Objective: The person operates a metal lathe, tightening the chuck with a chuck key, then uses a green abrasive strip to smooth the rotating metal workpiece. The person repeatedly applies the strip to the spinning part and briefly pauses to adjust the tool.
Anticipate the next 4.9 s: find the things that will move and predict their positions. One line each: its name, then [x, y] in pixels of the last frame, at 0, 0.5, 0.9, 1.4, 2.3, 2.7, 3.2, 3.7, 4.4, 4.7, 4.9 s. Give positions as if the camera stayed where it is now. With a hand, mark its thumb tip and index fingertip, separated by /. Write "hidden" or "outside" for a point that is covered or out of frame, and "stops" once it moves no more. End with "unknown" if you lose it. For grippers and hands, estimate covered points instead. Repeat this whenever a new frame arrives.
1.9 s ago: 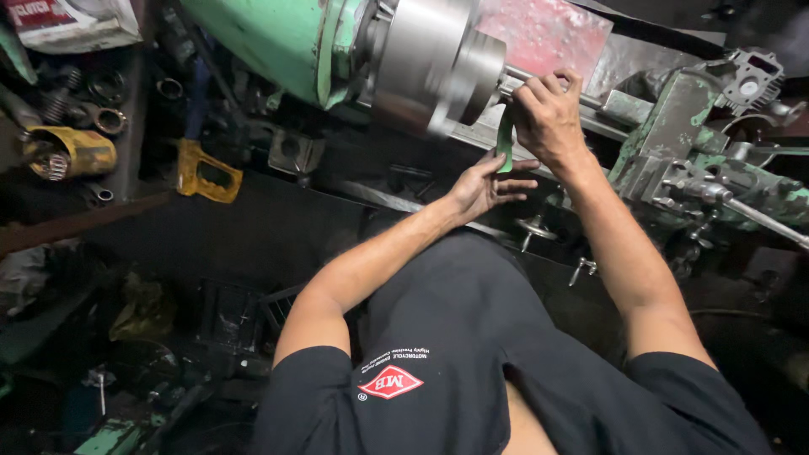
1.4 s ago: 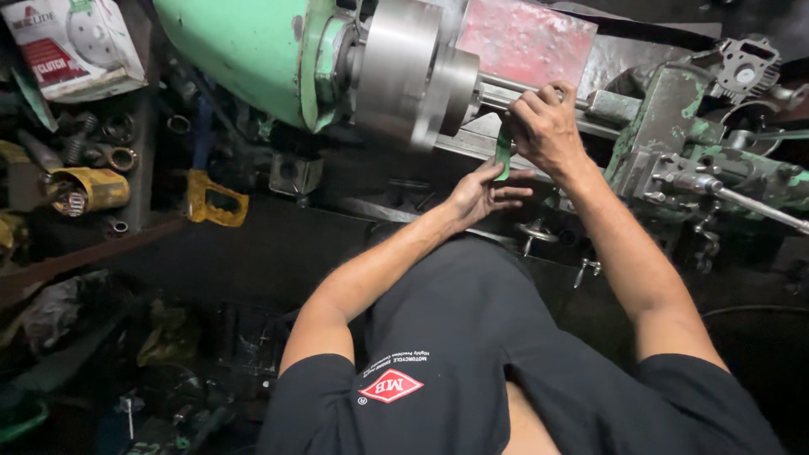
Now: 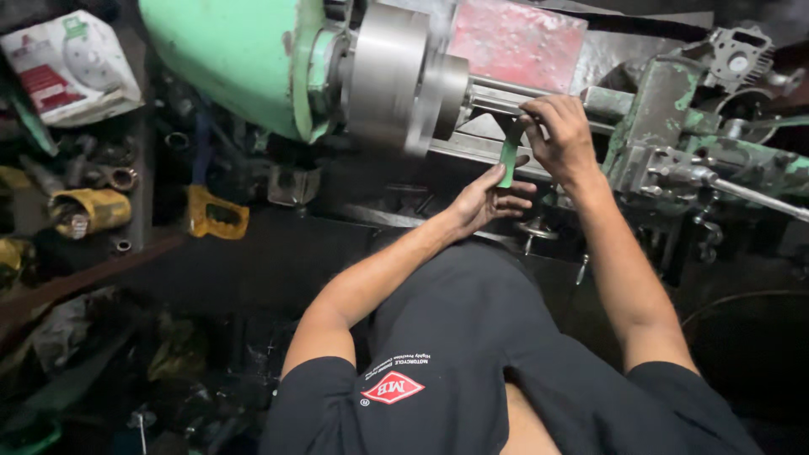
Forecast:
light green abrasive strip: [509, 154] [510, 154] [508, 152] [504, 152] [499, 146] [501, 147] [497, 149] [492, 150] [498, 151] stops
right hand: [523, 118]/[526, 107] [515, 124]/[514, 109] [518, 123]/[518, 110] [513, 118]/[514, 112] [502, 114]/[506, 105] [502, 112]/[506, 106] [502, 118]/[504, 108] [493, 123]/[494, 107] [504, 117]/[506, 110] stops

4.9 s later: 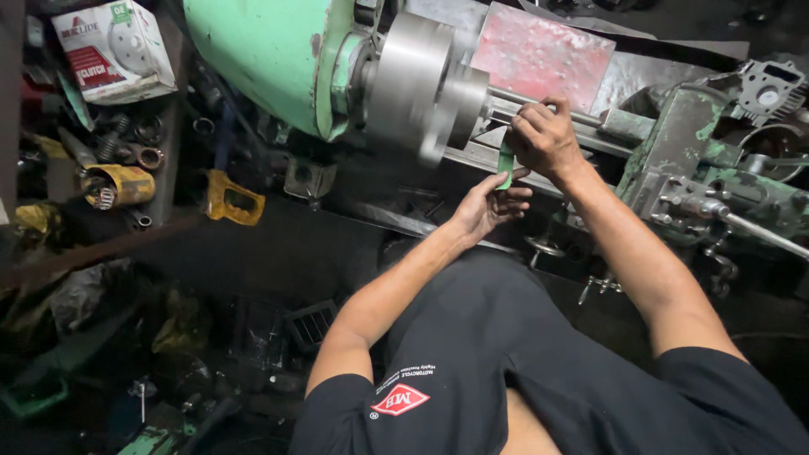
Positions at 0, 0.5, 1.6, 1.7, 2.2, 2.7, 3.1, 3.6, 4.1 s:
left hand: [503, 174]/[526, 173] [514, 173]/[530, 176] [511, 173]/[535, 175] [510, 173]/[535, 174] [506, 168]/[538, 171] [514, 195]/[524, 207] [444, 207]/[430, 186] [184, 182]/[170, 177] unknown
right hand: [512, 132]/[514, 124] [509, 134]/[507, 124] [511, 131]/[513, 124] [512, 130]/[514, 123] [508, 128]/[507, 119] [542, 156]/[555, 143] [519, 210]/[526, 202] [469, 220]/[464, 203] [484, 232]/[483, 221]

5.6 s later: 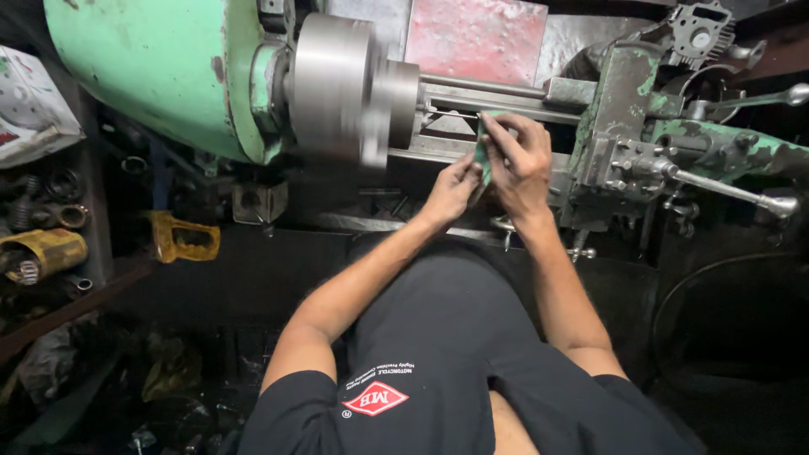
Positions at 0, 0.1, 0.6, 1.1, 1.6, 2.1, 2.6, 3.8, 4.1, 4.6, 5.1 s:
dark green-backed sandpaper piece: [482, 154] [475, 139] [468, 141] [460, 135] [449, 139] stops
left hand: [481, 166]/[492, 152] [475, 157]/[485, 146] [465, 141]/[480, 138] [459, 142]/[472, 137] [458, 140]/[465, 131] [463, 143]/[476, 139] [457, 145]/[468, 133] [463, 158]/[476, 149] [456, 159]/[472, 151] stops
right hand: [486, 139]/[487, 115] [475, 130]/[476, 105] [465, 126]/[465, 113] [465, 124]/[461, 113] [455, 128]/[452, 117] [465, 134]/[463, 121] [458, 129]/[457, 116] [464, 136]/[461, 123] [460, 136]/[456, 122] stops

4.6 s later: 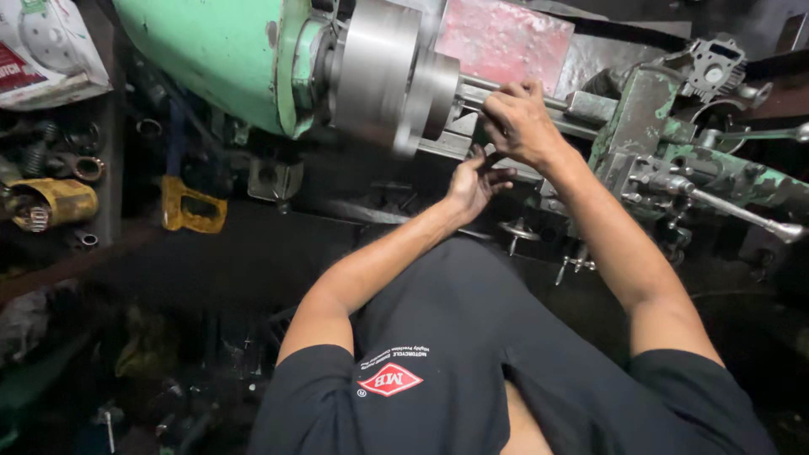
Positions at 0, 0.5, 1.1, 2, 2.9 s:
left hand: [480, 152]/[493, 146] [475, 151]/[487, 147] [477, 159]/[489, 154] [470, 156]/[482, 156] [464, 154]/[479, 153]

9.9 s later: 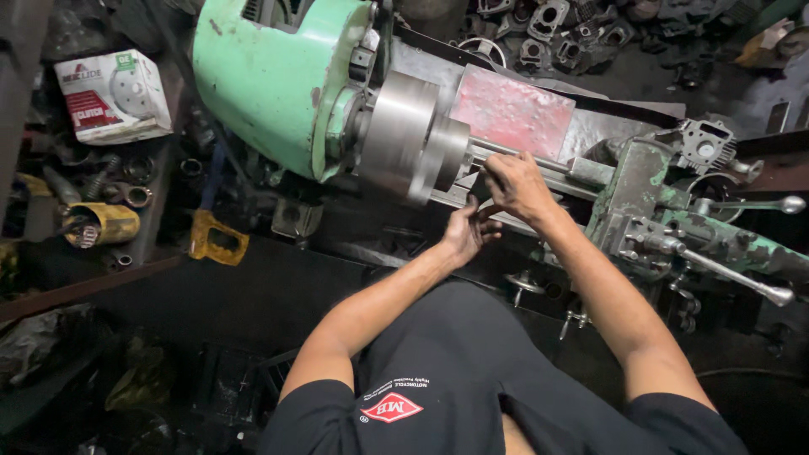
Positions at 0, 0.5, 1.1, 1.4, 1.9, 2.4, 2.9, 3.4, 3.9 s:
dark green-backed sandpaper piece: [479, 188] [484, 189] [474, 189] [492, 197] [476, 187] [512, 218] hidden hidden hidden
left hand: [473, 199]/[490, 200] [475, 197]/[494, 200] [466, 198]/[484, 200] [481, 203]/[497, 208] [468, 198]/[488, 198] [495, 221]/[509, 228] [363, 235]/[354, 235] [368, 291]/[359, 287] [326, 206]/[280, 191]
right hand: [488, 180]/[491, 171] [491, 179]/[493, 172] [483, 180]/[488, 173] [498, 186]/[503, 180] [486, 178]/[491, 172] [519, 203]/[523, 199] [465, 279]/[468, 272] [472, 291]/[472, 279] [463, 276]/[463, 268]

